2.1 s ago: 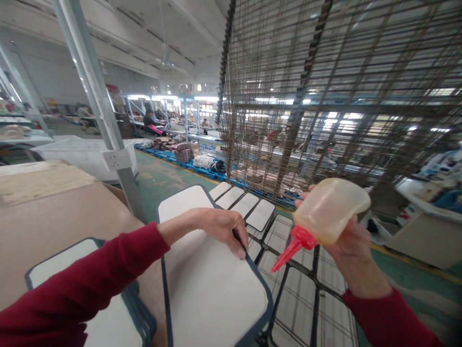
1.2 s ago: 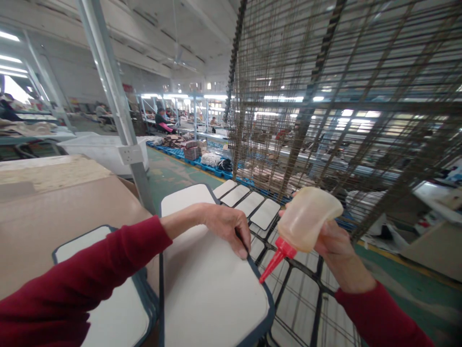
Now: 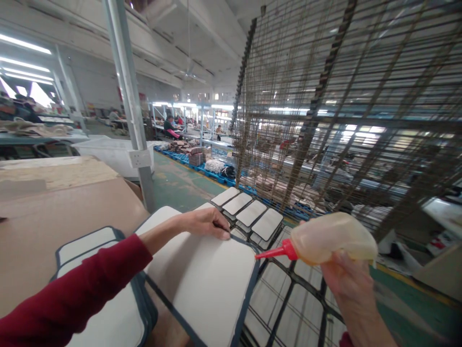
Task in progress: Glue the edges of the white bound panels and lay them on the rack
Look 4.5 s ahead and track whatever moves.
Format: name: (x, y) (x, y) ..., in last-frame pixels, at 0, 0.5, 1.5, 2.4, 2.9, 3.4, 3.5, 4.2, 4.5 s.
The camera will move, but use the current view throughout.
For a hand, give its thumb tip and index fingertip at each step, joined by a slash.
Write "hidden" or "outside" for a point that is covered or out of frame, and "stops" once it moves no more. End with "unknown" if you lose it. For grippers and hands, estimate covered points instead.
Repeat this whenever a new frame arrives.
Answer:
white panel with dark blue binding: (191, 265) (182, 268) (166, 271) (169, 270) (184, 271) (198, 271) (198, 271) (200, 272) (204, 266)
glue bottle with red nozzle: (326, 240) (314, 238) (309, 252) (317, 257) (316, 251) (302, 232) (301, 232) (291, 236) (290, 240)
left hand: (233, 239)/(223, 244) (225, 236)/(213, 241) (221, 228)/(210, 235) (216, 224)/(208, 229) (213, 219)/(207, 226) (210, 223)/(209, 231) (210, 223)/(207, 231) (211, 222)/(210, 226) (213, 219)/(212, 222)
right hand: (335, 243)/(333, 218) (322, 241)/(323, 215) (314, 255)/(317, 227) (319, 260)/(313, 239) (316, 252)/(329, 237) (304, 233)/(311, 226) (303, 233)/(310, 227) (295, 236)/(300, 229) (294, 240)/(298, 232)

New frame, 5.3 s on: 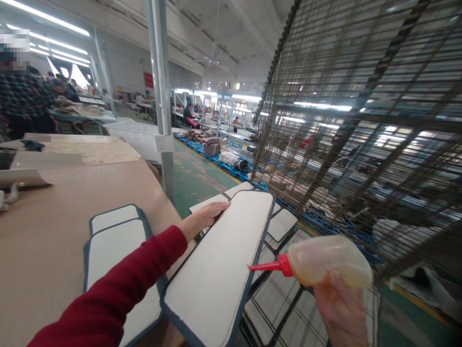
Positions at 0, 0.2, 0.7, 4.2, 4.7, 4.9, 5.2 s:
white panel with dark blue binding: (227, 253) (230, 249) (231, 243) (277, 227) (259, 243) (249, 237) (241, 236)
glue bottle with red nozzle: (323, 262) (324, 265) (325, 271) (305, 259) (307, 283) (308, 294) (392, 275)
left hand: (232, 205)/(235, 208) (231, 202)/(235, 206) (230, 198)/(235, 200) (225, 245)/(230, 241) (272, 222)/(267, 218) (262, 218)/(256, 218) unknown
right hand: (330, 264)/(337, 243) (331, 268)/(337, 246) (328, 277)/(340, 250) (318, 260)/(307, 253) unknown

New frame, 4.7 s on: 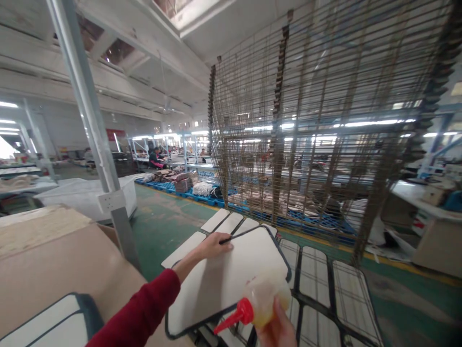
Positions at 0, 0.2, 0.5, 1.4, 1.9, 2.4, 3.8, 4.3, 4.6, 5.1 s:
white panel with dark blue binding: (227, 277) (218, 274) (206, 278) (151, 296) (150, 298) (174, 294) (204, 294) stops
glue bottle with red nozzle: (279, 301) (282, 314) (324, 260) (307, 251) (307, 259) hidden (294, 260) (287, 264) (285, 268) (282, 271)
left hand: (235, 247)/(231, 245) (226, 247)/(222, 249) unknown

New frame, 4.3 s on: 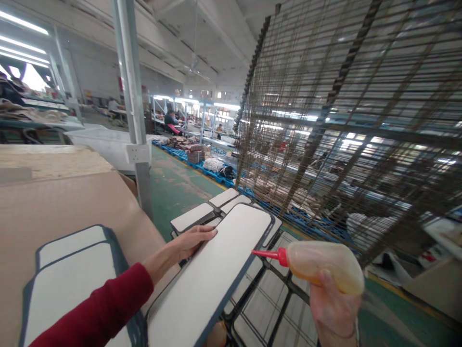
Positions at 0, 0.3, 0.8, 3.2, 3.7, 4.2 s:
white panel with dark blue binding: (218, 265) (217, 264) (219, 265) hidden (244, 259) (259, 274)
glue bottle with red nozzle: (320, 264) (316, 267) (312, 269) (312, 240) (289, 292) (301, 291)
right hand: (321, 264)/(332, 256) (317, 267)/(324, 260) (315, 271)/(318, 265) (314, 241)/(325, 234) (303, 296)/(312, 270) (312, 296)/(325, 276)

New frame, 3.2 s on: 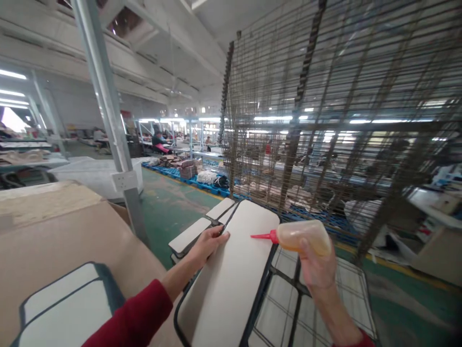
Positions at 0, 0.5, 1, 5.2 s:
white panel with dark blue binding: hidden (240, 268) (256, 281) (293, 252)
glue bottle with red nozzle: (300, 236) (285, 293) (297, 290) hidden
right hand: (300, 237)/(312, 229) (297, 293)/(305, 266) (307, 292)/(318, 270) unknown

